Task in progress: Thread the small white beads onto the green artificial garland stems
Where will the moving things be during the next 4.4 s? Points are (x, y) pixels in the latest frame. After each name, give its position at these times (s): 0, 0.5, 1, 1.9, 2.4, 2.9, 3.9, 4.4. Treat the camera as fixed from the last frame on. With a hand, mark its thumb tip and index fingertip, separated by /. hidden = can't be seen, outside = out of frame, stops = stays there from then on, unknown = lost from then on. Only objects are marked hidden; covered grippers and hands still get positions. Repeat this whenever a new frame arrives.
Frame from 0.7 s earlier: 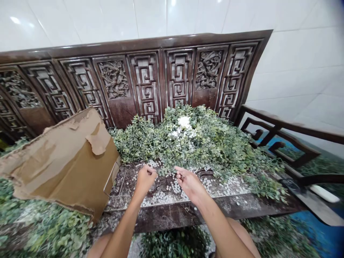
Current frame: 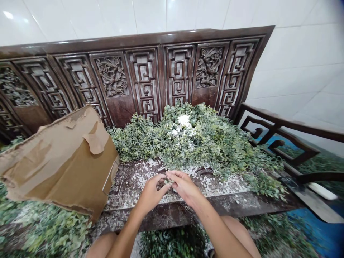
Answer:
green artificial leaf sprig: (164, 184) (161, 181) (161, 183) (159, 185) (160, 186) (160, 187) (161, 184) (158, 176)
left hand: (169, 185)/(170, 179) (164, 177)/(167, 178) (166, 178)/(166, 186) (165, 181)/(164, 191) (167, 182)/(165, 191) (166, 183)/(164, 193) (168, 183)/(167, 187) (165, 178)/(162, 178)
right hand: (167, 174)/(167, 175) (168, 173)/(167, 173) (168, 178)/(168, 176) (167, 180)/(166, 179) (167, 180)/(166, 180) (167, 182)/(167, 183) (169, 173)/(169, 174) (172, 169)/(170, 173)

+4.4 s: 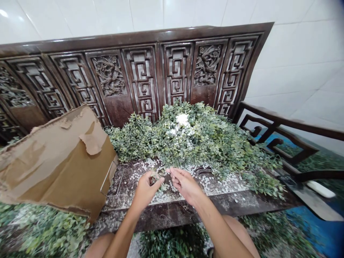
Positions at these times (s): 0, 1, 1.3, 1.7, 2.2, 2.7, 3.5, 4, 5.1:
green artificial leaf sprig: (156, 176) (154, 179) (154, 178) (154, 179) (155, 184) (156, 187) stops
left hand: (163, 178)/(160, 178) (163, 177)/(163, 179) (161, 176)/(162, 177) (161, 175)/(161, 182) (162, 179)/(161, 184) (165, 183)/(162, 185) (162, 181)/(160, 183) (163, 182)/(162, 185) (164, 186)/(162, 185)
right hand: (170, 169)/(168, 172) (165, 175)/(164, 176) (165, 177)/(164, 176) (166, 177)/(166, 176) (167, 180)/(165, 177) (167, 183)/(167, 183) (165, 181)/(163, 184) (165, 182)/(162, 185) (164, 186)/(163, 187)

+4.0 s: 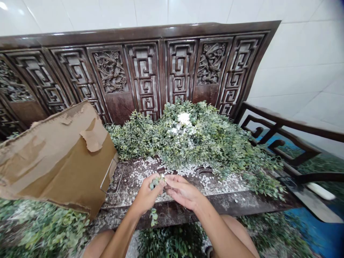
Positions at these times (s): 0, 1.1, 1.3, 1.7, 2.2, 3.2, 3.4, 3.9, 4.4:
green artificial leaf sprig: (155, 186) (154, 187) (154, 187) (154, 187) (155, 187) (153, 175) (157, 177) (155, 177) (154, 176)
left hand: (163, 181)/(162, 184) (164, 184)/(163, 184) (165, 184)/(161, 185) (166, 184)/(160, 185) (165, 185)/(162, 183) (160, 173)/(153, 172) (164, 177)/(158, 170) (162, 176)/(161, 176) (162, 178)/(160, 176)
right hand: (166, 181)/(163, 184) (165, 184)/(164, 186) (165, 183)/(163, 183) (166, 183)/(164, 185) (166, 185)/(166, 187) (162, 175)/(165, 182) (162, 176)/(164, 180) (166, 177)/(164, 179) (166, 175)/(164, 175)

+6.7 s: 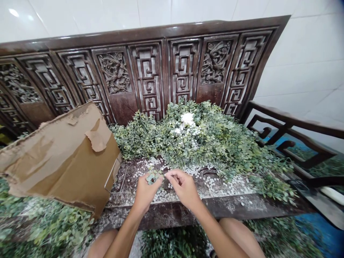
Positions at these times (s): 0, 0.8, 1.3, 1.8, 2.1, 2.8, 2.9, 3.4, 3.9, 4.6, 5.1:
green artificial leaf sprig: hidden hidden hidden hidden (160, 156) (156, 165) (155, 166) (159, 174) (166, 183) (163, 188) (162, 189)
left hand: (163, 176)/(161, 179) (162, 177)/(161, 179) (163, 175)/(161, 178) (170, 180)/(169, 176) (168, 154)/(165, 154) unknown
right hand: (169, 176)/(166, 178) (168, 177)/(164, 181) (167, 176)/(164, 178) (186, 163)/(186, 164) (185, 165)/(185, 165) (180, 191)/(175, 180) (179, 190)/(173, 181) (169, 170)/(170, 172) (168, 171)/(166, 169) (168, 170)/(166, 171) (168, 171)/(164, 172)

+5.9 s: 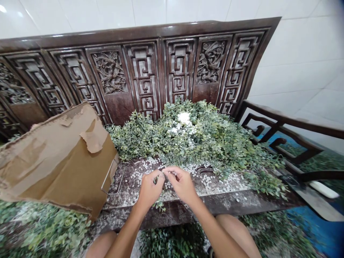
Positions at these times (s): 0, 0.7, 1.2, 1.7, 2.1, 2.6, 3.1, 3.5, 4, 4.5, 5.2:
green artificial leaf sprig: (160, 188) (159, 189) (159, 188) (160, 188) (163, 187) (163, 187) (167, 181) (167, 182) (161, 179) (158, 178) (157, 178)
left hand: (161, 175)/(163, 184) (161, 175)/(162, 185) (161, 174)/(162, 184) (161, 174)/(161, 184) (165, 174)/(167, 180) (165, 175)/(165, 180) (169, 180)/(167, 175) (168, 175)/(170, 175) (164, 174)/(164, 175) (161, 175)/(162, 175) (161, 175)/(162, 176)
right hand: (166, 172)/(162, 172) (165, 173)/(161, 173) (166, 173)/(161, 172) (165, 175)/(158, 173) (169, 168)/(164, 167) (169, 169)/(167, 170) (175, 164)/(174, 167) (175, 161)/(174, 169) (169, 169)/(167, 168) (165, 173)/(164, 173) (167, 173)/(163, 172)

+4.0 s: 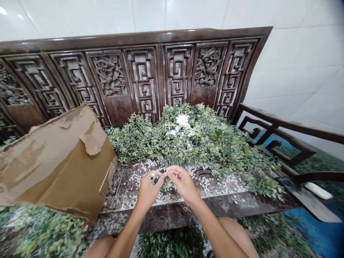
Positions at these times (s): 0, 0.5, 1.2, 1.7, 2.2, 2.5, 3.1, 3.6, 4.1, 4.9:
right hand: (168, 171)/(166, 170) (164, 175)/(163, 175) (165, 175)/(162, 175) (165, 176)/(161, 175) (166, 177)/(160, 176) (165, 176)/(160, 175) (165, 175)/(161, 174) (165, 176)/(160, 173) (165, 174)/(161, 175) (165, 176)/(164, 176)

